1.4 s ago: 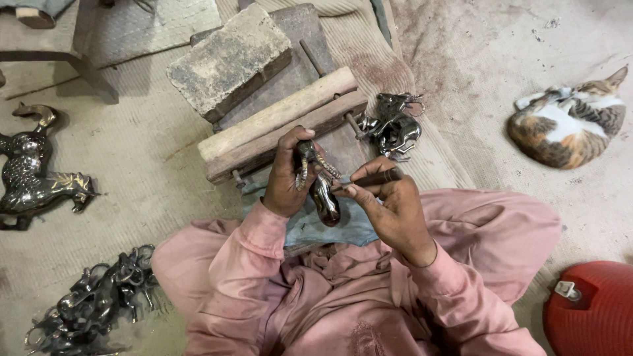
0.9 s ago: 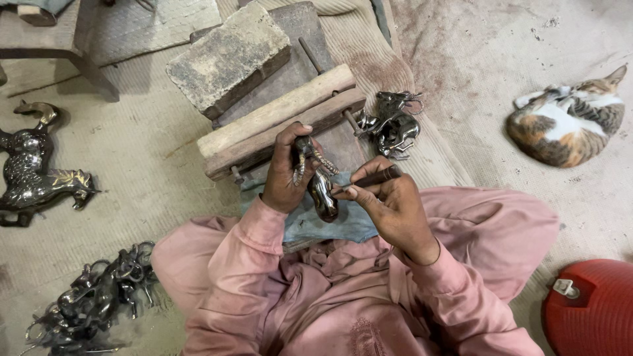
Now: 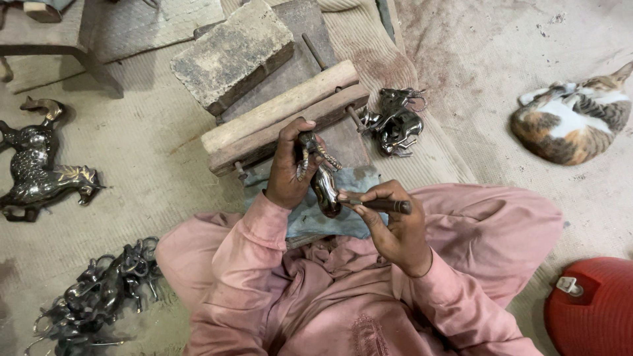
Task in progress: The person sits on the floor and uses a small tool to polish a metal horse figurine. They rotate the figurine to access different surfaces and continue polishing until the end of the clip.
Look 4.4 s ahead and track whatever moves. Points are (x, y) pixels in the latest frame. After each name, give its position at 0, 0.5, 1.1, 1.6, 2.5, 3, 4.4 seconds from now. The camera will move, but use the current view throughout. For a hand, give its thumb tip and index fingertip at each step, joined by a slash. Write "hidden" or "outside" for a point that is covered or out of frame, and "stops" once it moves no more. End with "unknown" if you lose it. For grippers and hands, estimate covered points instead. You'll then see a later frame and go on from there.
dark metal horned animal figurine: (319, 175) (320, 176) (290, 190) (287, 189) (287, 191) (287, 191) (357, 196)
small dark-handled hand tool: (380, 205) (383, 223) (352, 198) (335, 190) (337, 197) (340, 210) (411, 129)
left hand: (323, 156)/(312, 125) (323, 157)/(311, 125) (290, 167)/(290, 154) (286, 164)/(289, 154) (286, 165)/(290, 156) (287, 164)/(289, 156) (359, 224)/(343, 208)
right hand: (359, 206)/(364, 199) (361, 220)/(372, 214) (331, 200)/(337, 190) (313, 195)/(320, 184) (315, 204)/(322, 196) (322, 216)/(328, 207) (390, 122)/(396, 116)

